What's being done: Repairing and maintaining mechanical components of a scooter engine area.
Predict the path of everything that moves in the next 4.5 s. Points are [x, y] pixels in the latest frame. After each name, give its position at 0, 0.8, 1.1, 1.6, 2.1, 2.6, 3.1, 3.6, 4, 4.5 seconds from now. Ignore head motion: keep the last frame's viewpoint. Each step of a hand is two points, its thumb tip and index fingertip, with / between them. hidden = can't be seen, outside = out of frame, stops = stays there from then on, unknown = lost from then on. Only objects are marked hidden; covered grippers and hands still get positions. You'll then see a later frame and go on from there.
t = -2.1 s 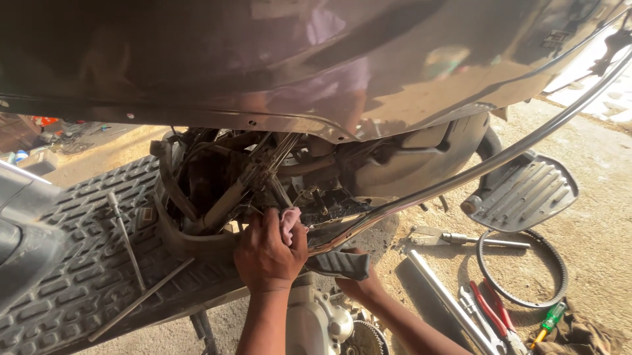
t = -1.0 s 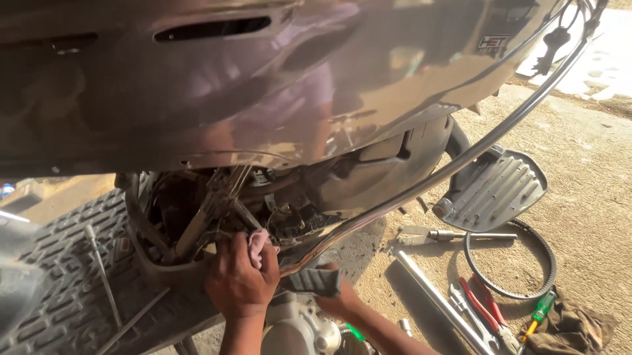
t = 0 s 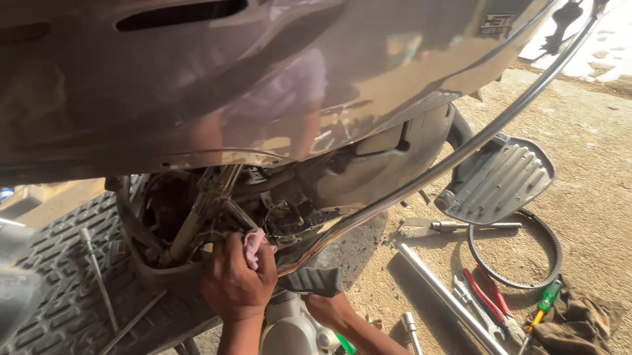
green-handled long screwdriver: [341, 340] [346, 328] hidden hidden hidden [362, 321] [378, 303] [367, 321] [352, 246] [366, 289]
small pink rag: [254, 246] [253, 247] [256, 245] [253, 245] [255, 246] [250, 249] [245, 247] [246, 249] [241, 249] [240, 248]
left hand: [260, 235]/[249, 240] [259, 238]/[247, 240] [264, 239]/[248, 239] [260, 240]/[247, 245] [263, 244]/[247, 247] [256, 243]/[243, 246] [251, 239]/[241, 242] [254, 240]/[240, 244] stops
right hand: [304, 289]/[299, 282] [308, 285]/[315, 272] [307, 290]/[310, 280] [318, 284]/[321, 270] [317, 283]/[321, 276] [343, 270]/[331, 263] [353, 259]/[341, 252] [347, 262]/[340, 266] [350, 253]/[348, 253] [351, 260]/[339, 262]

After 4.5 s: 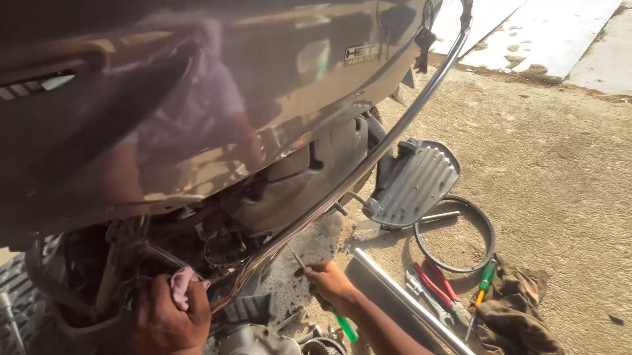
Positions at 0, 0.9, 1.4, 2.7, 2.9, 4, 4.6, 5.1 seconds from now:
green-handled long screwdriver: [327, 299] [321, 293] [318, 293] [317, 296] [320, 300] [375, 307] [372, 299] [361, 283]
left hand: [194, 276]/[180, 285] [191, 277]/[178, 281] [190, 278]/[177, 282] [196, 272]/[183, 282] [195, 273]/[182, 282] [186, 273]/[173, 276] stops
right hand: [309, 273]/[298, 277] [304, 271]/[307, 275] [299, 270]/[303, 274] [295, 270]/[299, 274] [301, 277]/[306, 279] [352, 298]/[358, 297] [366, 295]/[368, 294] [358, 276]/[363, 267]

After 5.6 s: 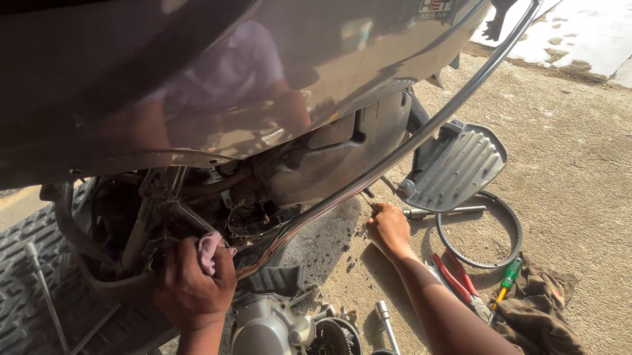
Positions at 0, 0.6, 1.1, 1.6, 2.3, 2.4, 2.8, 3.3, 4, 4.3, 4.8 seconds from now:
green-handled long screwdriver: [376, 213] [369, 225] [357, 210] [355, 211] [358, 213] [359, 217] [358, 218] [347, 220] [398, 295] [404, 297] [374, 264]
right hand: [373, 218]/[377, 210] [362, 225]/[362, 216] [358, 214]/[354, 204] [359, 214]/[355, 205] [361, 216]/[356, 208] [362, 217]/[360, 209] [361, 223]/[357, 216] [351, 222]/[342, 217] [370, 282]/[366, 278] [384, 291]/[382, 290] [362, 242]/[352, 233]

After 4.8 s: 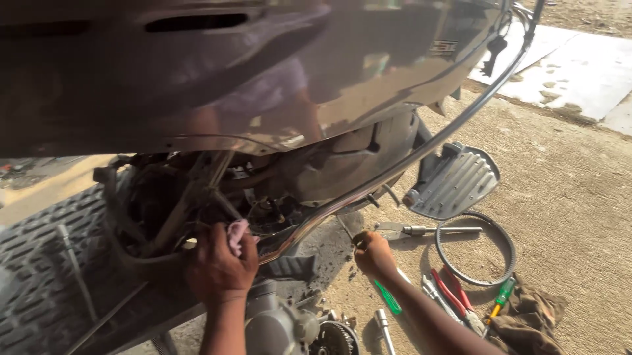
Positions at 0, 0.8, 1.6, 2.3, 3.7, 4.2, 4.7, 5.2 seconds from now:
green-handled long screwdriver: [372, 271] hidden [358, 267] [363, 268] [363, 260] [365, 262] [370, 277] [368, 282]
right hand: [363, 250]/[353, 240] [331, 230]/[329, 227] [320, 221]/[320, 221] [326, 224]/[323, 221] [325, 223]/[323, 217] [326, 217]/[322, 212] [329, 227]/[323, 222] [331, 232]/[329, 226]

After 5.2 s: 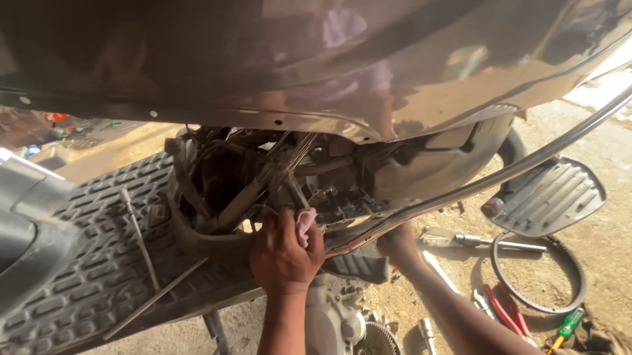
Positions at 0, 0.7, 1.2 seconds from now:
right hand: [381, 233]/[379, 226] [377, 238]/[371, 229] [373, 239]/[370, 234]

